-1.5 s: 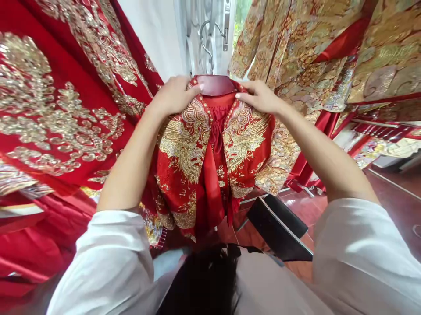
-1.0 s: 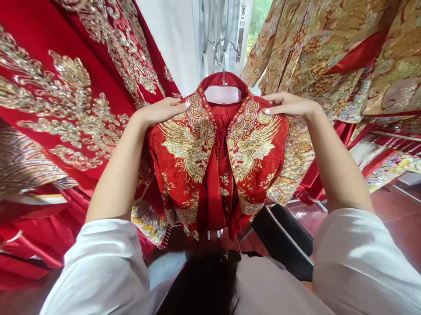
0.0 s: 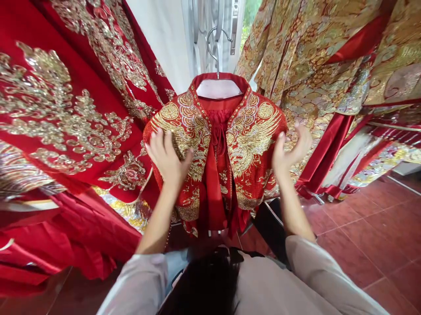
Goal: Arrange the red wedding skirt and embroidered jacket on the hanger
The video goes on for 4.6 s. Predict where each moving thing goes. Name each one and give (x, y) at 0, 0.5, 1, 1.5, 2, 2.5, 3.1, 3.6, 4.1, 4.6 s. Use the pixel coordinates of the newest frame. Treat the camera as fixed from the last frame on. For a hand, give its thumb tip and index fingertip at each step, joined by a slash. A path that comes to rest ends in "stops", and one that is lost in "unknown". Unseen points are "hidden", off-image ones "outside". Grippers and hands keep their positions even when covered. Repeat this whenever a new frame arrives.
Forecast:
left hand: (192, 148)/(169, 133) (184, 191)/(184, 183) (203, 194)/(210, 192) (215, 183)/(216, 179) (168, 106)/(173, 121) (179, 122)/(176, 122) (211, 172)/(199, 161) (226, 199)/(226, 191) (213, 208)/(211, 208) (211, 212)/(209, 213)
right hand: (277, 137)/(286, 127) (240, 173)/(241, 169) (234, 186)/(233, 191) (223, 171)/(220, 174) (278, 107)/(272, 112) (274, 106)/(276, 113) (233, 167)/(244, 152) (228, 181)/(223, 182) (233, 200)/(235, 198) unknown

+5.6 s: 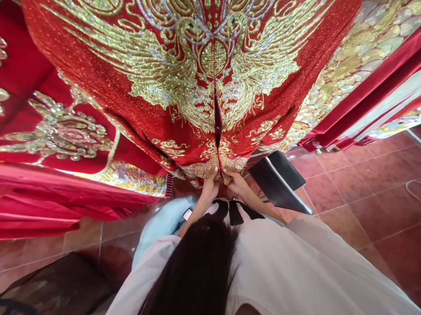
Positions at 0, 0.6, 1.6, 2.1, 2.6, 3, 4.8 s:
red jacket with gold phoenix embroidery: (216, 88) (216, 90) (218, 90) (218, 88) (219, 88) (219, 98) (205, 88)
left hand: (218, 168)/(217, 168) (218, 168)/(215, 169) (221, 170)/(214, 167) (220, 170)/(214, 169) (218, 171)/(217, 172) (220, 169)/(218, 167) (197, 133)/(203, 127)
right hand: (222, 171)/(222, 170) (222, 171)/(223, 171) (222, 168)/(223, 169) (220, 174)/(223, 180) (219, 171)/(220, 176) (219, 151)/(220, 153) unknown

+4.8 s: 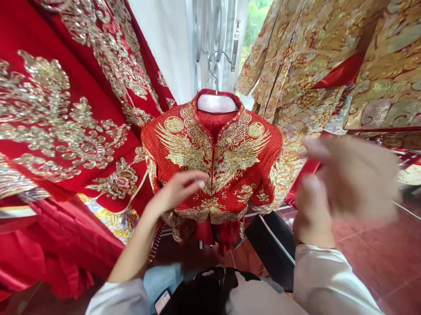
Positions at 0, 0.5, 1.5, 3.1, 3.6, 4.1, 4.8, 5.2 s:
red jacket with gold phoenix embroidery: (212, 162) (217, 165) (216, 162) (284, 184) hidden hidden (262, 247) (262, 247)
red pleated wedding skirt: (216, 232) (216, 232) (216, 232) (216, 232) (209, 166) (209, 162) (216, 170) (215, 174)
left hand: (205, 186)/(208, 182) (169, 124)/(166, 133) (175, 127)/(171, 130) unknown
right hand: (298, 166)/(278, 152) (270, 116)/(266, 129) (221, 180)/(229, 178) (312, 157)/(315, 167) unknown

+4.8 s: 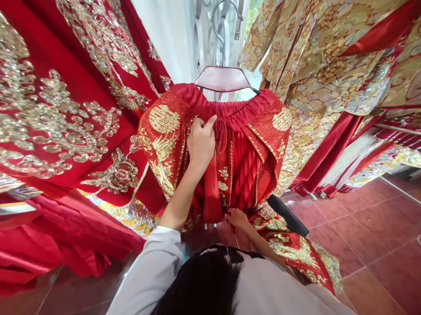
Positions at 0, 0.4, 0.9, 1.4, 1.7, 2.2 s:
left hand: (211, 129)/(214, 118) (214, 130)/(213, 133) (208, 207)/(209, 209) (227, 152)/(229, 139) (208, 155)/(210, 139) (213, 155)/(214, 155)
right hand: (227, 215)/(229, 215) (222, 201)/(221, 200) (234, 129)/(224, 117) (237, 147)/(238, 148) (222, 153)/(225, 149) (235, 165)/(231, 168)

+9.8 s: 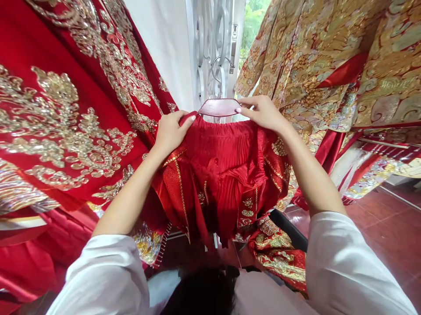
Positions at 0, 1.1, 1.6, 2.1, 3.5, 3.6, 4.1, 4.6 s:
red pleated wedding skirt: (222, 179) (219, 179) (221, 177) (222, 178) (220, 168) (220, 168) (217, 167) (219, 163)
left hand: (191, 115)/(184, 126) (187, 121)/(180, 133) (200, 106)/(189, 125) (196, 120)/(192, 126) (214, 197)/(213, 201) (220, 207)/(220, 206) (220, 220)/(213, 209) (218, 211)/(218, 211)
right hand: (237, 110)/(236, 109) (267, 125)/(261, 126) (262, 120)/(261, 126) (260, 121)/(260, 122) (255, 173)/(261, 179) (245, 174)/(251, 180) (240, 196)/(250, 192) (219, 207)/(222, 218)

